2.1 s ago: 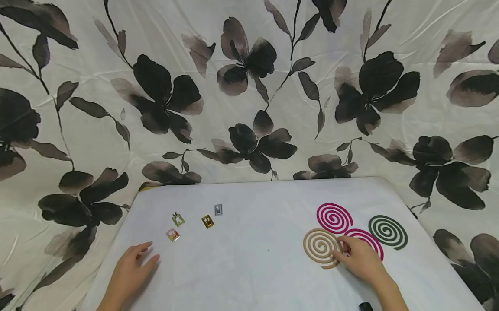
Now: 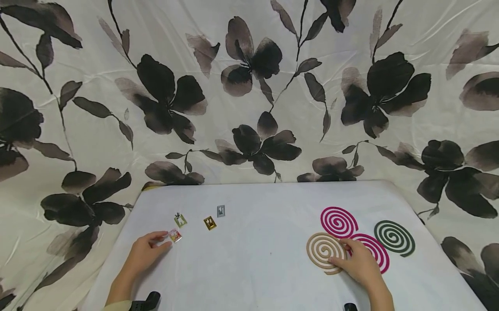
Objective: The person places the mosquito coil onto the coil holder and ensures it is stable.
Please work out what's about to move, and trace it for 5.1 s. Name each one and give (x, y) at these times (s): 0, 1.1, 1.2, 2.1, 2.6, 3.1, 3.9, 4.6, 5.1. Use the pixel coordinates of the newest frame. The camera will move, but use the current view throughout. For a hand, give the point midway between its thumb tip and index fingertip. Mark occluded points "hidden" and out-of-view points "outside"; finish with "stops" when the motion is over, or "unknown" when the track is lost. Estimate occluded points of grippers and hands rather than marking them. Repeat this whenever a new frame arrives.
pink metal coil holder: (175, 236) (177, 235) (177, 235) (181, 235) (186, 238) (193, 241) (202, 243) (210, 245) (212, 246)
left hand: (164, 236) (172, 234) (172, 234) (174, 238) (180, 241) (187, 244) (196, 246) (203, 249) (204, 249)

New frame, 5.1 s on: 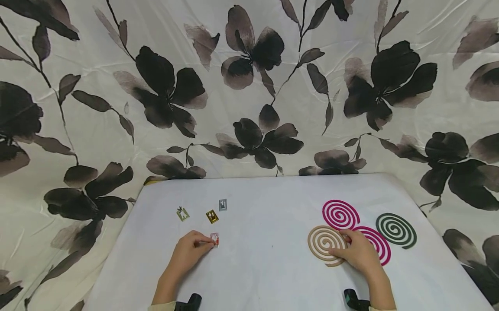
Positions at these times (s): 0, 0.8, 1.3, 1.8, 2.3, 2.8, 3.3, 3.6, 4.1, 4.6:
left hand: (207, 243) (207, 243) (207, 238) (233, 232) (253, 233) (263, 236) (275, 236) (281, 236) (289, 235) (294, 234)

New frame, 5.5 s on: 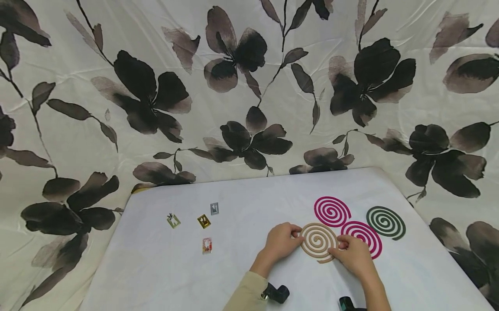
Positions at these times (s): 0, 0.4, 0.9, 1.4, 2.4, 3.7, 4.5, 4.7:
beige mosquito coil: (319, 242) (317, 241) (314, 240) (308, 239) (296, 240) (276, 245) (260, 248) (256, 250)
left hand: (294, 233) (293, 231) (290, 230) (285, 230) (274, 228) (256, 236) (240, 239) (236, 240)
right hand: (325, 243) (323, 241) (319, 236) (315, 237) (303, 233) (280, 238) (264, 242) (260, 245)

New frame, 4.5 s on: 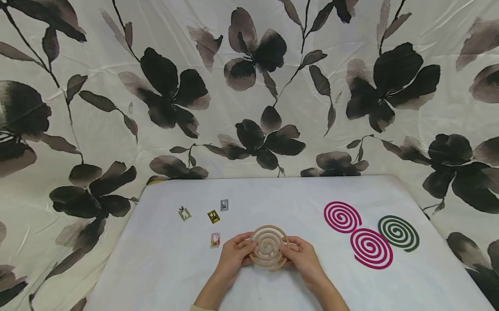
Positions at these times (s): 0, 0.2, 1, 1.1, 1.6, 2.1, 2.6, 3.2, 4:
beige mosquito coil: (268, 247) (264, 249) (254, 255) (252, 255) (243, 256) (236, 254) (229, 254) (221, 251) (215, 247)
left hand: (249, 236) (245, 238) (237, 240) (236, 240) (228, 240) (221, 240) (215, 240) (209, 236) (203, 232)
right hand: (273, 242) (268, 244) (256, 247) (254, 247) (243, 248) (236, 247) (229, 247) (221, 244) (212, 239)

